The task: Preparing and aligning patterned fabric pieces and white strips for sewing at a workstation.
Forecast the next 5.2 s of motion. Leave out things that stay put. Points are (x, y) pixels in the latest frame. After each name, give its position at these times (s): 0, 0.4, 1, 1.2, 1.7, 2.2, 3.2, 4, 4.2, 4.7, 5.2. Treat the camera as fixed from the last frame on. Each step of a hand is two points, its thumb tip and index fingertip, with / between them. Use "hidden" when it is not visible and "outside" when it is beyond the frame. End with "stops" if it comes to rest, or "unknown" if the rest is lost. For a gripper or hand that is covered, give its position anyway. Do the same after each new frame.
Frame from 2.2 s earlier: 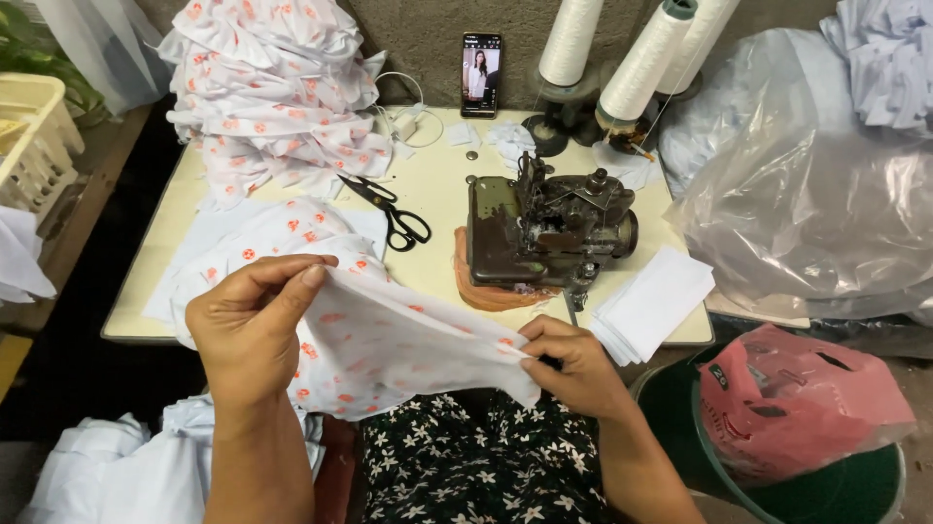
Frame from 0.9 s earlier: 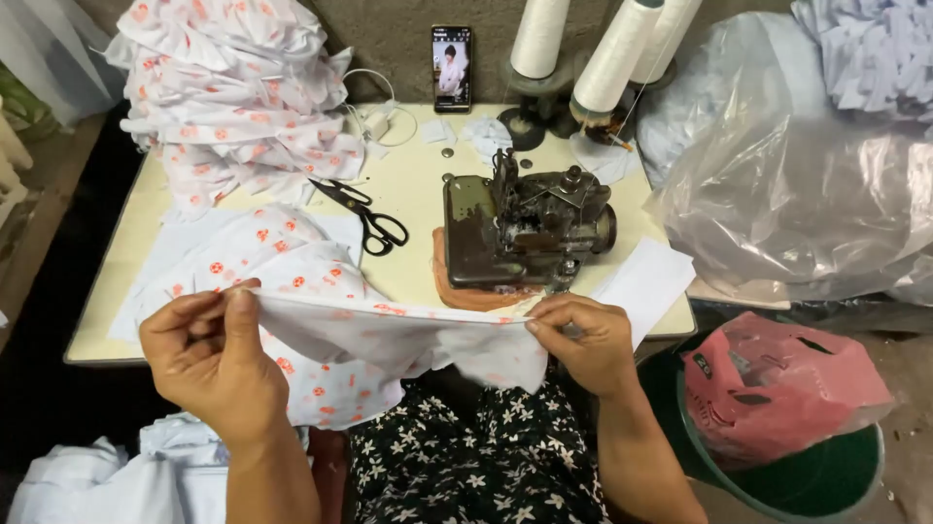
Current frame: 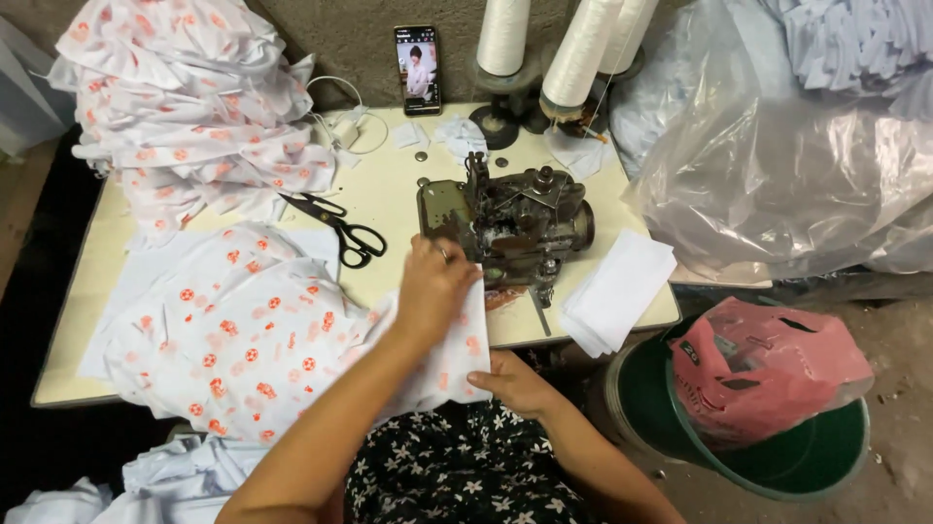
white fabric piece with orange print: (415, 349) (402, 346) (405, 328) (406, 324) (443, 317) (442, 295) (445, 332) (434, 294) (331, 336) (323, 360) (321, 369)
left hand: (482, 274)/(474, 270) (500, 299)/(486, 264) (490, 293)/(489, 278) (490, 290)/(485, 272) (464, 221)/(459, 196) (429, 159)/(427, 167) (366, 310)/(368, 302) (263, 206)/(267, 211) (167, 255)/(184, 260) (297, 318)/(278, 293) (309, 313)/(299, 308)
right hand: (465, 374)/(453, 371) (480, 386)/(471, 378) (475, 375)/(470, 369) (477, 372)/(472, 369) (478, 363)/(470, 357) (476, 349)/(461, 341) (542, 299)/(517, 288) (547, 342)/(553, 323) (443, 471)/(427, 436) (394, 503)/(352, 471) (368, 356)/(373, 324)

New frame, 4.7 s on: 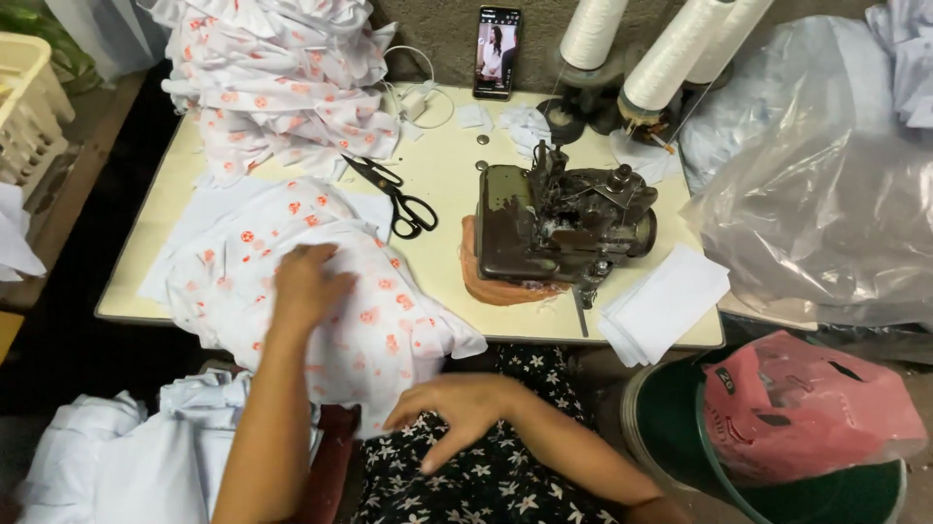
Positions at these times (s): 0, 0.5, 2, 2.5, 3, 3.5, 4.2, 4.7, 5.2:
white fabric piece with orange print: (364, 320) (366, 328) (369, 328) (409, 330) (433, 323) (446, 319) (440, 326) (458, 333) (444, 310)
left hand: (346, 275)/(332, 249) (362, 272)/(354, 265) (361, 281)/(360, 264) (361, 284)/(352, 248) (408, 282)/(383, 245) (402, 279)/(374, 244) (398, 254)/(363, 240) (532, 255)/(526, 251) (550, 292)/(542, 254)
right hand: (426, 465)/(386, 429) (410, 323)/(420, 293) (419, 349)/(424, 348) (502, 355)/(507, 353) (565, 330)/(574, 334) (573, 331)/(584, 331) (542, 359)/(545, 331) (496, 344)/(485, 341) (518, 356)/(503, 345)

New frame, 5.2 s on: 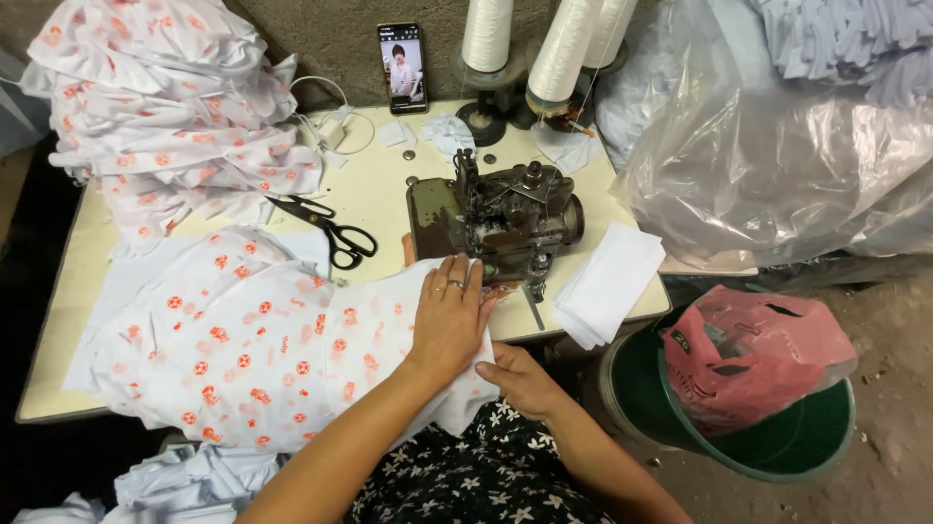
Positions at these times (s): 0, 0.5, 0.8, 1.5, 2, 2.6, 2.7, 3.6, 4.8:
white fabric piece with orange print: (394, 338) (390, 327) (398, 315) (434, 301) (431, 279) (389, 308) (391, 326) (487, 447) (399, 323)
left hand: (493, 298)/(477, 263) (479, 283)/(469, 252) (462, 254)/(459, 229) (440, 190)/(433, 170) (412, 150)/(411, 159) (316, 235)/(323, 253) (331, 269)/(329, 279) (442, 393)/(455, 357) (456, 264)/(457, 253)
right hand: (477, 366)/(461, 358) (480, 356)/(464, 345) (479, 348)/(463, 336) (479, 345)/(464, 331) (473, 335)/(456, 317) (446, 302)/(431, 295) (462, 317)/(447, 312) (492, 365)/(508, 353) (457, 303)/(454, 305)

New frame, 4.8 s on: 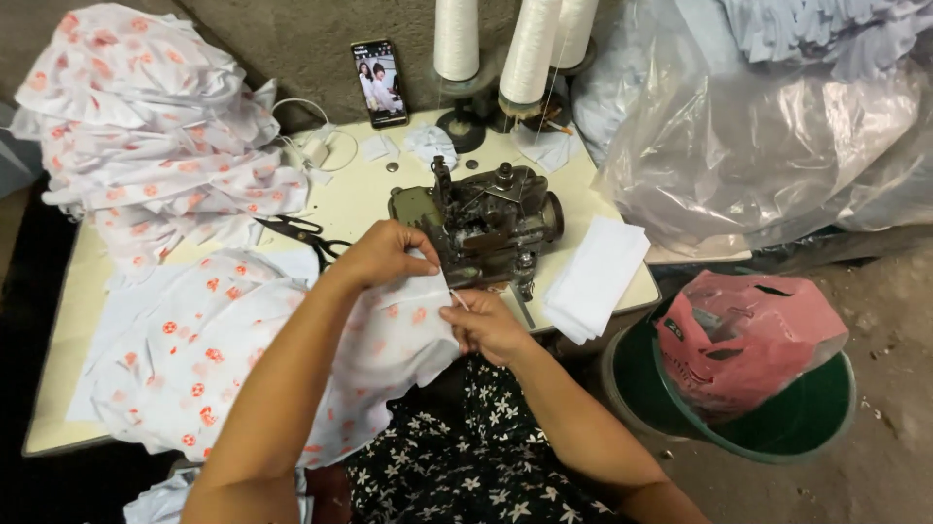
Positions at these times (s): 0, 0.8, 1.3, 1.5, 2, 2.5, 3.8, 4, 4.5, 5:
white fabric piece with orange print: (386, 335) (356, 337) (354, 325) (356, 318) (359, 315) (359, 313) (398, 326) (399, 326) (374, 318) (375, 318)
left hand: (438, 273)/(438, 263) (458, 296)/(464, 267) (457, 294)/(460, 279) (459, 292)/(460, 272) (464, 286)/(439, 261) (436, 244)/(427, 222) (351, 313)/(353, 326) (356, 312)/(358, 321) (435, 305)/(444, 300) (457, 296)/(460, 284)
right hand: (442, 311)/(440, 313) (451, 319)/(453, 312) (446, 333)/(440, 323) (446, 342)/(438, 328) (452, 345)/(442, 329) (454, 332)/(444, 315) (457, 344)/(450, 329) (448, 338)/(446, 320) (448, 342)/(438, 343) (450, 353)/(438, 348)

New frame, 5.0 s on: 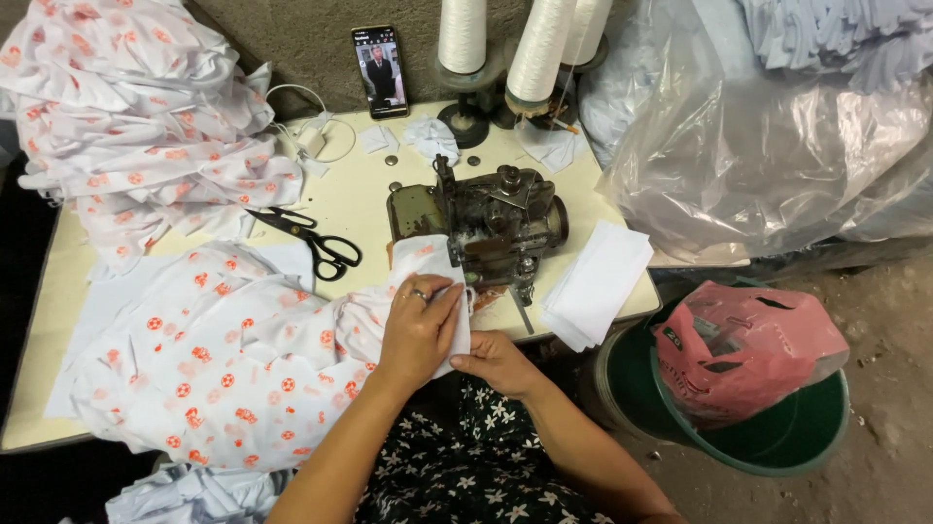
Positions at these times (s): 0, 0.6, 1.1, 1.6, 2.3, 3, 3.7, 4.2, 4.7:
white fabric piece with orange print: (372, 320) (371, 317) (367, 316) (366, 316) (366, 318) (367, 316) (371, 304) (376, 312) (412, 344)
left hand: (457, 300)/(461, 287) (461, 294)/(464, 279) (462, 290)/(462, 274) (462, 293)/(463, 279) (461, 293)/(462, 281) (462, 295)/(459, 281) (464, 289)/(460, 274) (416, 267)/(411, 245) (498, 352)/(476, 304)
right hand: (448, 357)/(436, 351) (454, 354)/(440, 346) (454, 351)/(438, 337) (454, 349)/(438, 337) (454, 350)/(438, 336) (455, 346)/(448, 338) (457, 348)/(449, 327) (442, 328)/(434, 307) (508, 285)/(502, 302)

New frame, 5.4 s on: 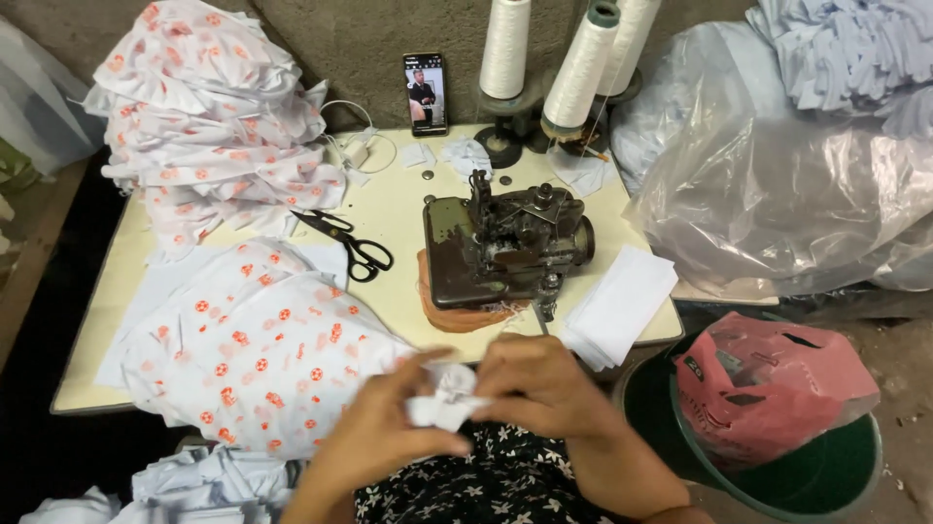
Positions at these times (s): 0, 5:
white fabric piece with orange print: (415, 386) (288, 380)
left hand: (458, 437)/(444, 370) outside/(278, 502)
right hand: (475, 404)/(467, 394) (504, 500)/(480, 458)

